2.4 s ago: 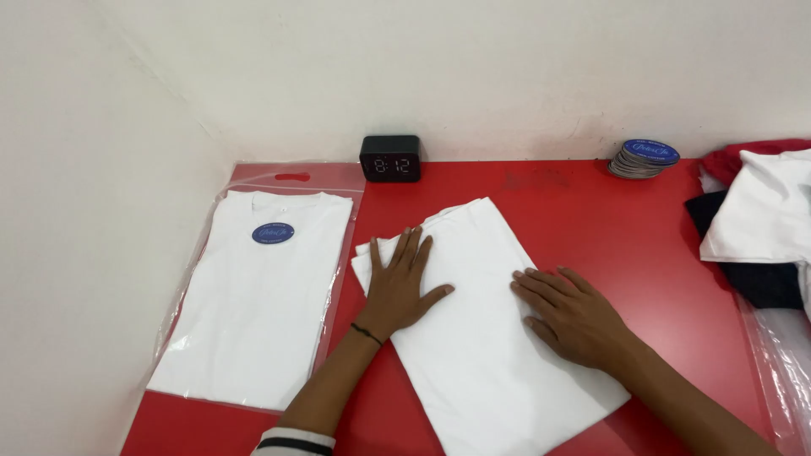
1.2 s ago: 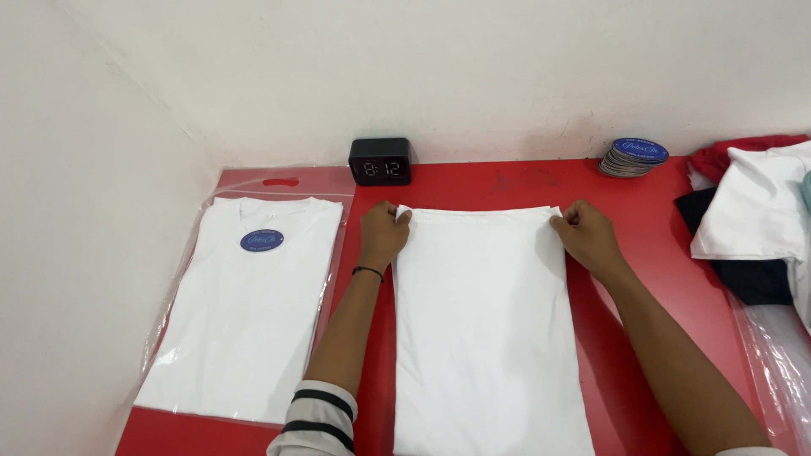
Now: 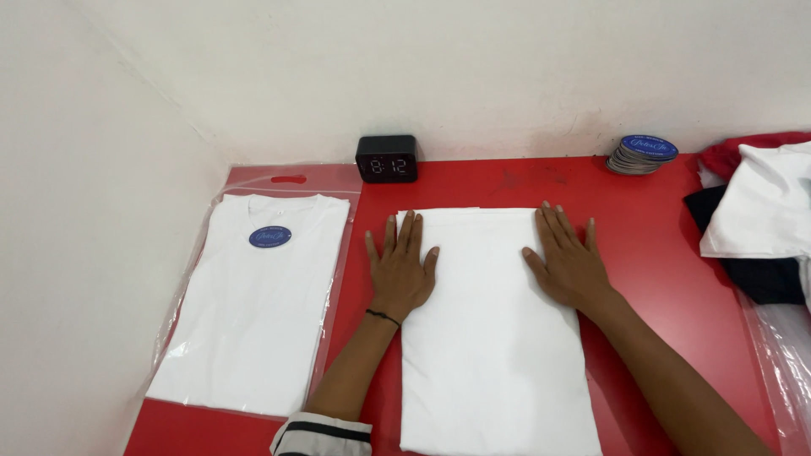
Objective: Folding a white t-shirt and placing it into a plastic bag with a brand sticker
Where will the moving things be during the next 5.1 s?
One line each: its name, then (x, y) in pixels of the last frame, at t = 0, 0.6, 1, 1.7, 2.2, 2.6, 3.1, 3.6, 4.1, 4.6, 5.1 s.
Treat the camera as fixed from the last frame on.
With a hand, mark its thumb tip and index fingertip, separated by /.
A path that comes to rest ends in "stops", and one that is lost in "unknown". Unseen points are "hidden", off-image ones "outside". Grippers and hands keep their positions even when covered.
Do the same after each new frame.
folded white t-shirt: (492, 323) (490, 313) (489, 300) (488, 302) (488, 304) (499, 313) (504, 306) (490, 308) stops
left hand: (436, 247)/(417, 218) (482, 284)/(476, 246) (433, 272)/(422, 241) (444, 334)/(434, 289) (492, 379)/(486, 323) (494, 403)/(496, 334) (421, 334)/(458, 304) (531, 290)/(542, 241) (460, 250)/(444, 221) (447, 271)/(429, 231) (460, 314)/(456, 273)
right hand: (525, 248)/(538, 215) (504, 291)/(510, 251) (542, 270)/(556, 232) (554, 330)/(566, 281) (518, 377)/(522, 320) (532, 299)/(526, 275) (545, 297)/(547, 264) (561, 263)/(557, 233) (556, 265)/(556, 233) (547, 279)/(551, 240) (532, 315)/(541, 272)

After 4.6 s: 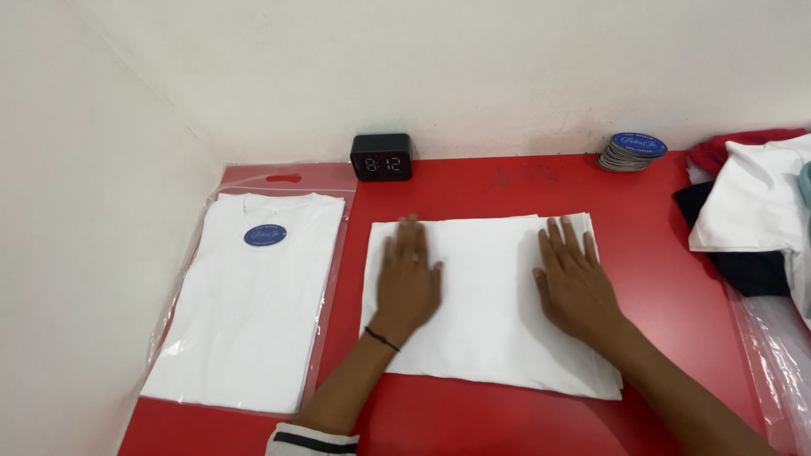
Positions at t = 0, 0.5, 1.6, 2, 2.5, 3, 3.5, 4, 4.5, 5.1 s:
folded white t-shirt: (488, 301) (484, 300) (483, 300) (485, 301) (483, 297) (482, 298) (482, 298) (497, 205) (506, 285) (508, 283)
left hand: (439, 265)/(421, 226) (453, 307)/(448, 267) (427, 316)/(397, 273) (434, 274)/(429, 243) (419, 237)/(408, 214) (399, 238)/(387, 215) (391, 236)/(385, 221) (381, 176)/(369, 167) (372, 326)/(389, 326) (437, 234)/(439, 207)
right hand: (537, 272)/(541, 234) (523, 308)/(532, 265) (550, 351)/(562, 291) (539, 289)/(545, 245) (520, 259)/(535, 222) (552, 244)/(565, 214) (554, 237)/(564, 217) (631, 172)/(635, 143) (595, 384)/(584, 350) (572, 207)/(572, 190)

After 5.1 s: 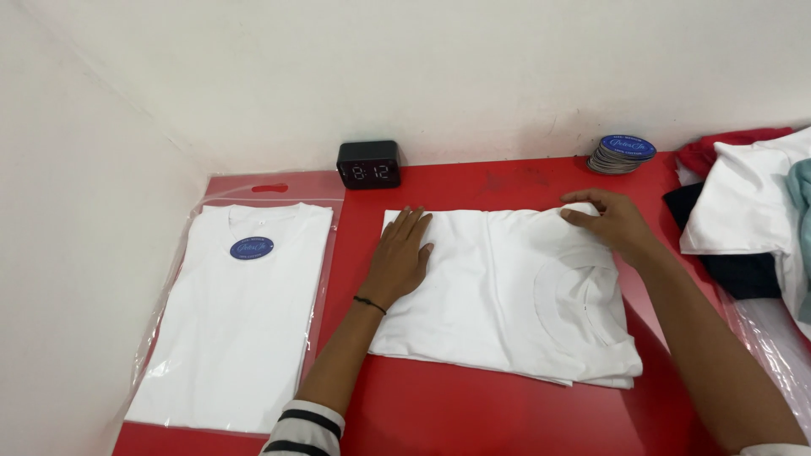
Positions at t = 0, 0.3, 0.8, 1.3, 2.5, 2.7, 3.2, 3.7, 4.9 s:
left hand: (429, 244)/(430, 216) (429, 244)/(423, 220) (434, 244)/(429, 216) (422, 250)/(408, 221) (428, 298)/(436, 268) (437, 313)/(439, 280) (424, 275)/(407, 254) (423, 209)/(404, 204) (405, 193)/(406, 198)
right hand: (564, 213)/(564, 196) (578, 213)/(582, 201) (556, 234)/(560, 211) (551, 267)/(573, 231) (532, 321)/(548, 265) (508, 341)/(515, 282) (549, 271)/(571, 242) (553, 215)/(565, 202) (543, 183)/(552, 192)

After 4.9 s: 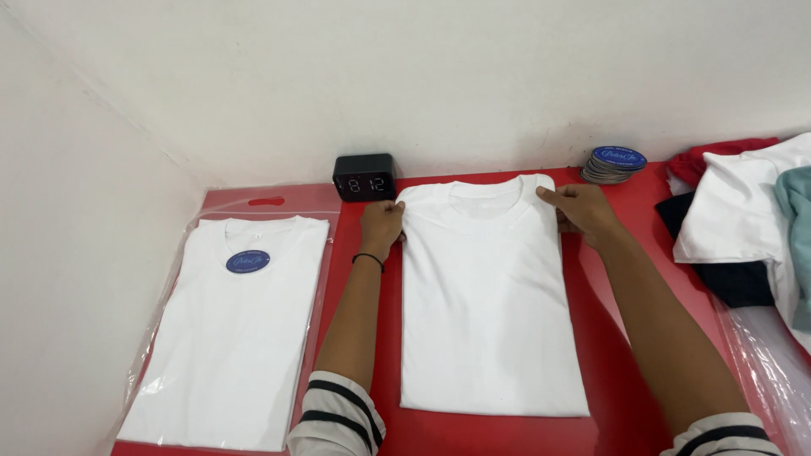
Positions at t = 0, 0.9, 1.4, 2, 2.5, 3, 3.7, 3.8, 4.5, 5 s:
left hand: (402, 205)/(403, 210) (407, 186)/(406, 196) (419, 193)/(393, 204) (420, 222)/(387, 219) (420, 296)/(404, 289) (398, 300)/(400, 305) (412, 248)/(399, 254) (407, 250)/(400, 254) (484, 287)/(451, 241) (453, 247)/(434, 219)
right hand: (537, 193)/(547, 202) (542, 184)/(547, 182) (537, 194)/(547, 215) (542, 224)/(556, 233) (553, 298)/(552, 299) (562, 318)/(573, 323) (537, 241)/(537, 252) (539, 245)/(540, 248) (538, 179)/(541, 188) (537, 214)/(553, 182)

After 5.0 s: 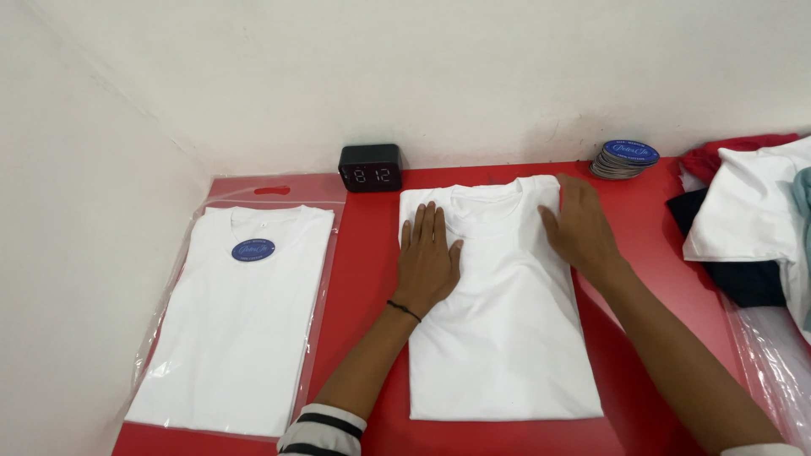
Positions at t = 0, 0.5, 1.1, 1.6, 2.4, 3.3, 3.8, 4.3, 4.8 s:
left hand: (459, 240)/(441, 211) (444, 229)/(422, 206) (430, 298)/(400, 300) (411, 306)/(402, 317) (430, 369)/(431, 369) (419, 342)/(407, 364) (420, 326)/(390, 342) (411, 304)/(397, 315) (391, 278)/(397, 287)
right hand: (546, 209)/(564, 176) (546, 249)/(572, 214) (567, 301)/(577, 311) (574, 326)/(589, 331) (574, 389)/(560, 385) (586, 371)/(594, 388) (580, 347)/(614, 358) (580, 299)/(594, 316) (576, 286)/(583, 293)

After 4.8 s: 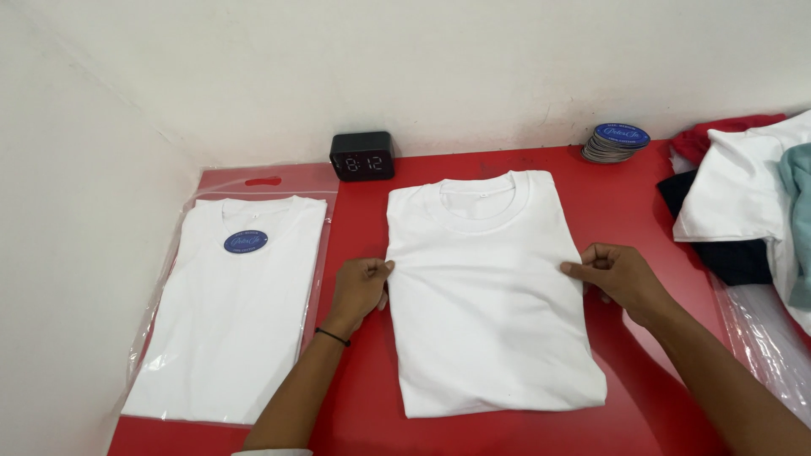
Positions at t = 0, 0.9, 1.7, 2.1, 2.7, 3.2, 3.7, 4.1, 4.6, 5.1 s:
folded white t-shirt: (488, 293) (481, 286) (483, 269) (488, 276) stops
left hand: (386, 266)/(393, 275) (474, 343)/(468, 273) (480, 369)/(488, 312) (383, 279)/(384, 254) (357, 226)/(360, 235) (413, 245)/(398, 219) (404, 242)/(398, 206) (452, 238)/(432, 208) (401, 236)/(387, 208) (397, 237)/(388, 204)
right hand: (569, 269)/(576, 276) (533, 263)/(549, 221) (551, 274)/(556, 226) (584, 273)/(582, 258) (426, 365)/(395, 358) (427, 365)/(395, 327) (484, 244)/(468, 233) (501, 227)/(517, 187) (528, 232)/(551, 186) (410, 409)/(372, 368)

